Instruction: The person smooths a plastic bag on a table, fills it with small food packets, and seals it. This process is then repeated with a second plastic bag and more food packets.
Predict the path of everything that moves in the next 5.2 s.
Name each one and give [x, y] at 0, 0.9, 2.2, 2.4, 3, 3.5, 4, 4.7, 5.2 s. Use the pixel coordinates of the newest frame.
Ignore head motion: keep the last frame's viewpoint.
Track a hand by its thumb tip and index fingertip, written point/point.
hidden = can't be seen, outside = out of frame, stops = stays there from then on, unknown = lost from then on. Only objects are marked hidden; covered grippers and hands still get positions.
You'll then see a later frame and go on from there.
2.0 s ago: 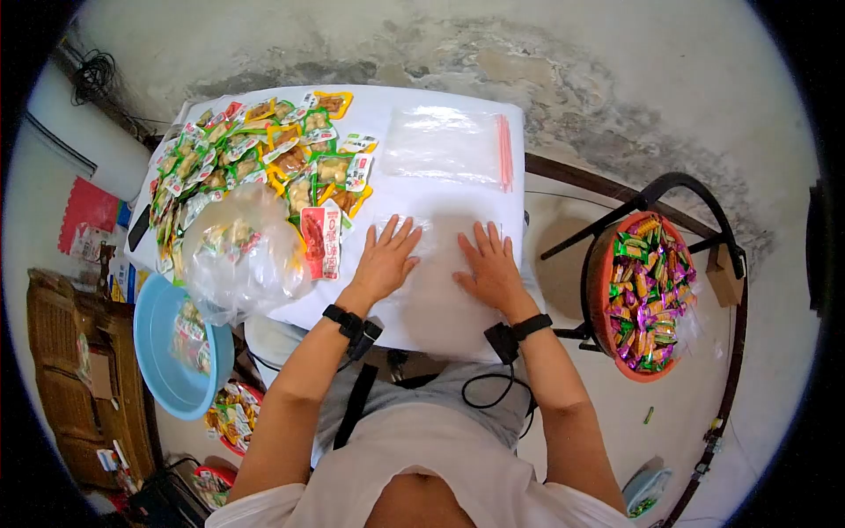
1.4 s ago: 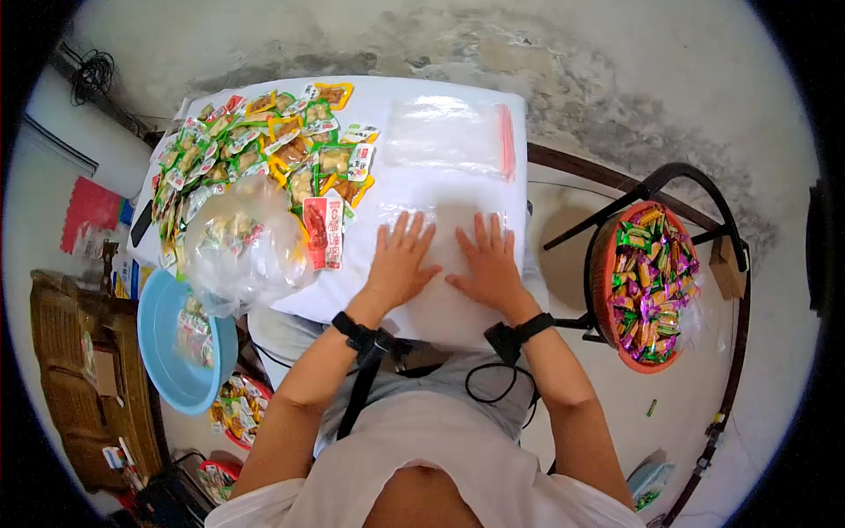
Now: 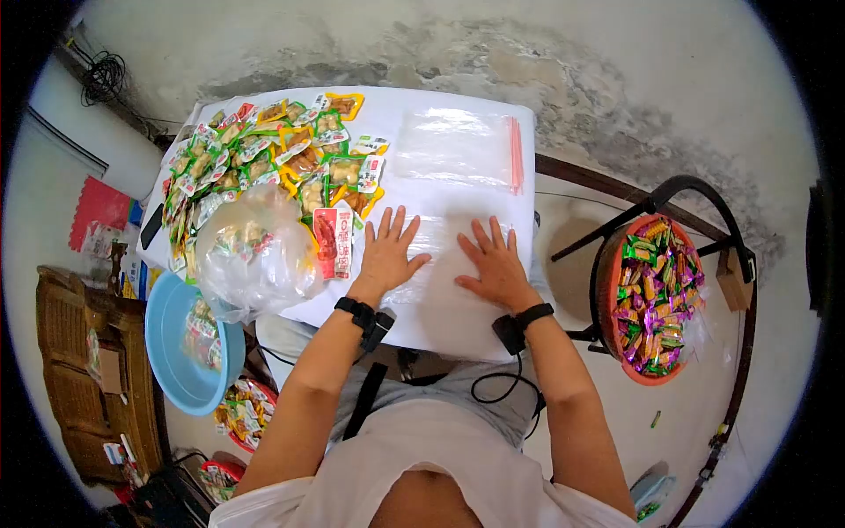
clear zip bag: [445, 257] [452, 245] [465, 139] [457, 140] [467, 141] [465, 140] [459, 143] stops
left hand: [428, 258]/[417, 218] [406, 225]/[409, 201] [403, 120]/[403, 124] [403, 118]/[400, 121] [475, 154]/[476, 128] [469, 150]/[469, 127] [424, 135]/[412, 113] [457, 166]/[448, 136] [429, 153]/[413, 127]
right hand: [458, 279]/[461, 235] [498, 229]/[501, 215] [520, 121]/[529, 109] [507, 120]/[516, 108] [505, 126]/[512, 120] [471, 150]/[478, 125] [467, 156]/[480, 124] [456, 178]/[464, 143] [458, 171]/[467, 138]

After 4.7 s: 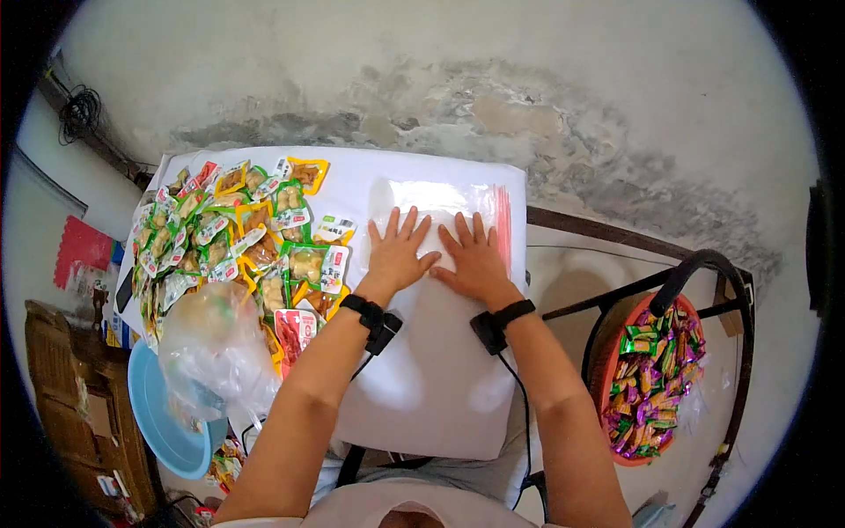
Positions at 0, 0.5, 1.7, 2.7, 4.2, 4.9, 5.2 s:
large crumpled plastic bag: [216, 350] [216, 350] [216, 350] [216, 350] [223, 371] [238, 433] [299, 474]
left hand: [435, 252]/[425, 216] [402, 237]/[384, 205] [431, 260]/[416, 219] [251, 441]/[219, 430] [225, 391]/[218, 378] [195, 445]/[201, 448] [325, 457]/[329, 441]
right hand: [433, 268]/[443, 224] [436, 260]/[447, 217] [447, 272]/[452, 223] [294, 403]/[286, 346] [263, 398]/[268, 362] [308, 439]/[297, 409] [325, 489]/[309, 453]

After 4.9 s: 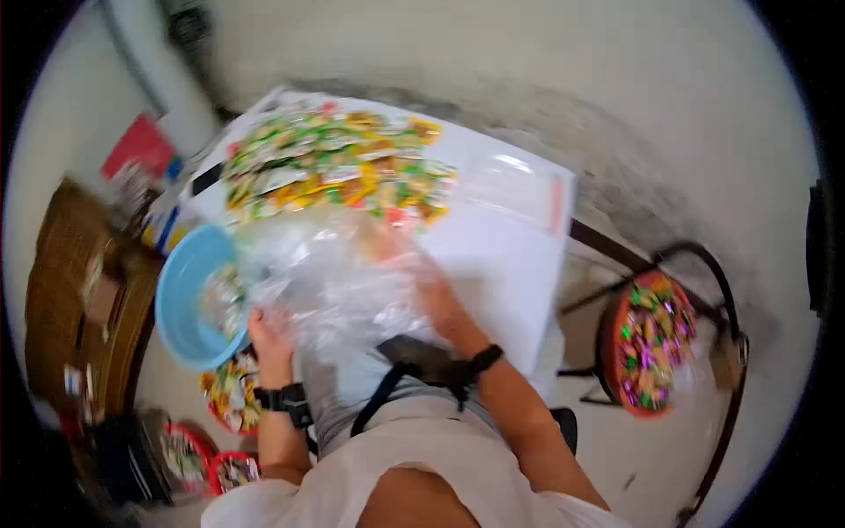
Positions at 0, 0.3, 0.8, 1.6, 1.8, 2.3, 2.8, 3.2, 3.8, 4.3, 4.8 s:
large crumpled plastic bag: [337, 277] [377, 328] [505, 331] [571, 290] [569, 310] hidden hidden hidden hidden hidden hidden
left hand: [258, 303]/[267, 304] [394, 332]/[398, 322] [499, 343]/[507, 296] [516, 304]/[517, 270] [491, 303]/[497, 278] [472, 298]/[481, 279] [504, 222]/[508, 197] [526, 188]/[531, 170] [506, 194]/[504, 168] [490, 201]/[485, 174] [501, 246]/[503, 217]
right hand: [410, 285]/[406, 262] [406, 338]/[404, 301] [509, 308]/[507, 300] [572, 301]/[575, 294] [561, 315]/[564, 309] [569, 298]/[577, 299] [551, 213]/[561, 191] [532, 189]/[538, 170] [526, 194]/[538, 171] [520, 220]/[528, 195] [549, 196]/[556, 197]

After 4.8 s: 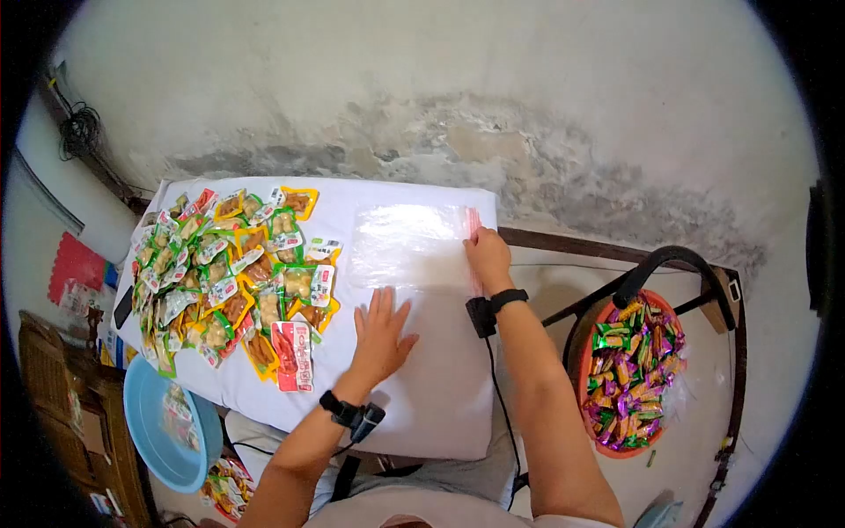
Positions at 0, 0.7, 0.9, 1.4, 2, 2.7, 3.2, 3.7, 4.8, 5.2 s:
clear zip bag: [413, 247] [414, 247] [413, 245] [411, 284] [376, 360] [372, 366] [376, 378] [387, 367] [396, 366] [393, 374]
left hand: [411, 334]/[404, 298] [403, 320]/[396, 289] [402, 319]/[396, 288] [407, 359]/[385, 322] [340, 406]/[338, 397] [351, 408]/[358, 406] [345, 414]/[350, 416] [386, 410]/[391, 389] [337, 421]/[339, 403] [290, 326]/[293, 312]
right hand: [464, 240]/[475, 238] [465, 234]/[472, 232] [465, 228]/[471, 227] [453, 305]/[446, 303] [378, 413]/[380, 406] [365, 423]/[374, 422] [374, 415]/[382, 415] [377, 426]/[373, 423] [397, 416]/[398, 412] [390, 422]/[390, 419]

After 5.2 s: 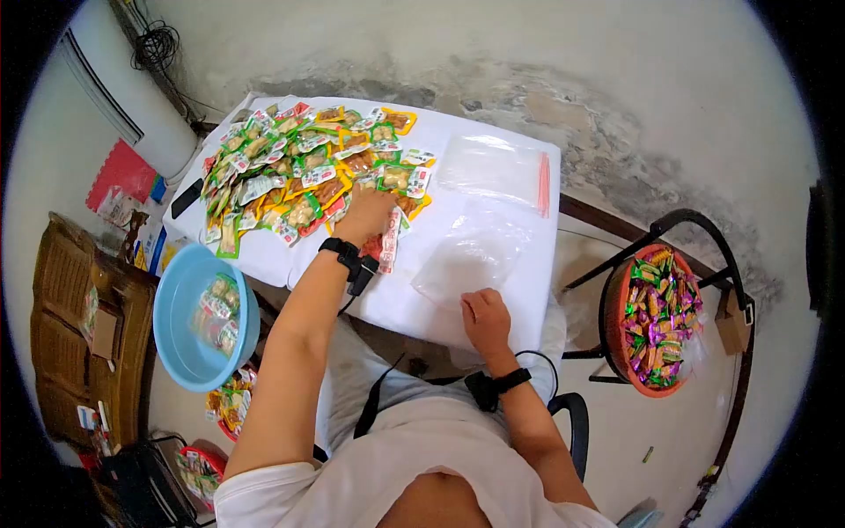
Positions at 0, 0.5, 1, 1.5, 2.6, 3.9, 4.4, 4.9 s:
red and white snack packet: [384, 242] [360, 235] [403, 319] [437, 302] [497, 265] stops
left hand: [385, 208]/[390, 198] [332, 226]/[339, 214] [376, 324]/[385, 316] [420, 316]/[426, 297] [490, 278]/[492, 261] [470, 312]/[475, 285] [373, 207]/[375, 196] [366, 186]/[367, 169]

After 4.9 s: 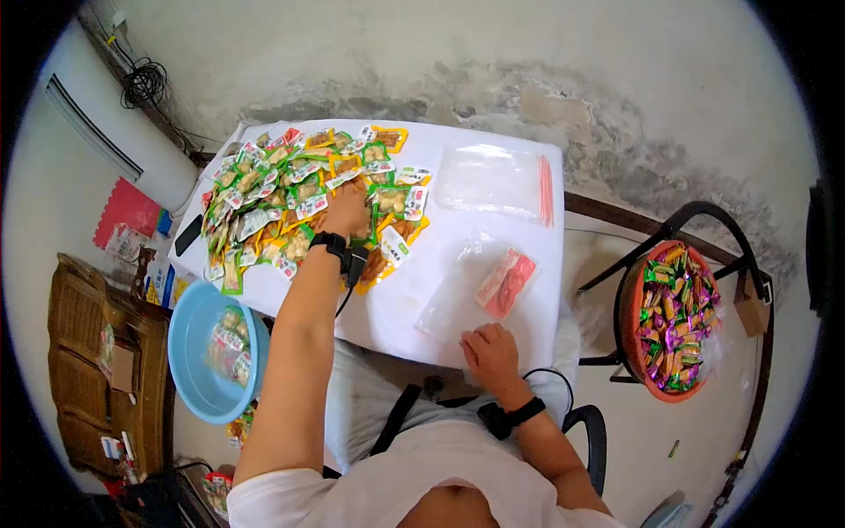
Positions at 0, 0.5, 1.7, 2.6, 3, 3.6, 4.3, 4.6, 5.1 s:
green snack packet: [360, 220] [361, 222] [424, 356] [480, 272] [481, 260] [473, 262] stops
yellow snack packet: [339, 265] [339, 265] [339, 265] [339, 265] [339, 265] [339, 265] [340, 266] [339, 257] [321, 271]
left hand: [361, 212]/[361, 193] [355, 194]/[356, 185] [404, 361]/[414, 352] [471, 286]/[474, 270] [475, 275]/[474, 256] [479, 291]/[477, 280] [358, 290]/[335, 268] [353, 279]/[337, 254] [305, 288]/[310, 284]
right hand: [464, 342]/[465, 335] [460, 341]/[462, 333] [465, 328]/[466, 321] [461, 338]/[453, 328] [464, 342]/[459, 327] [487, 331]/[482, 317] [474, 341]/[473, 328] [470, 344]/[470, 332] [460, 344]/[463, 331]

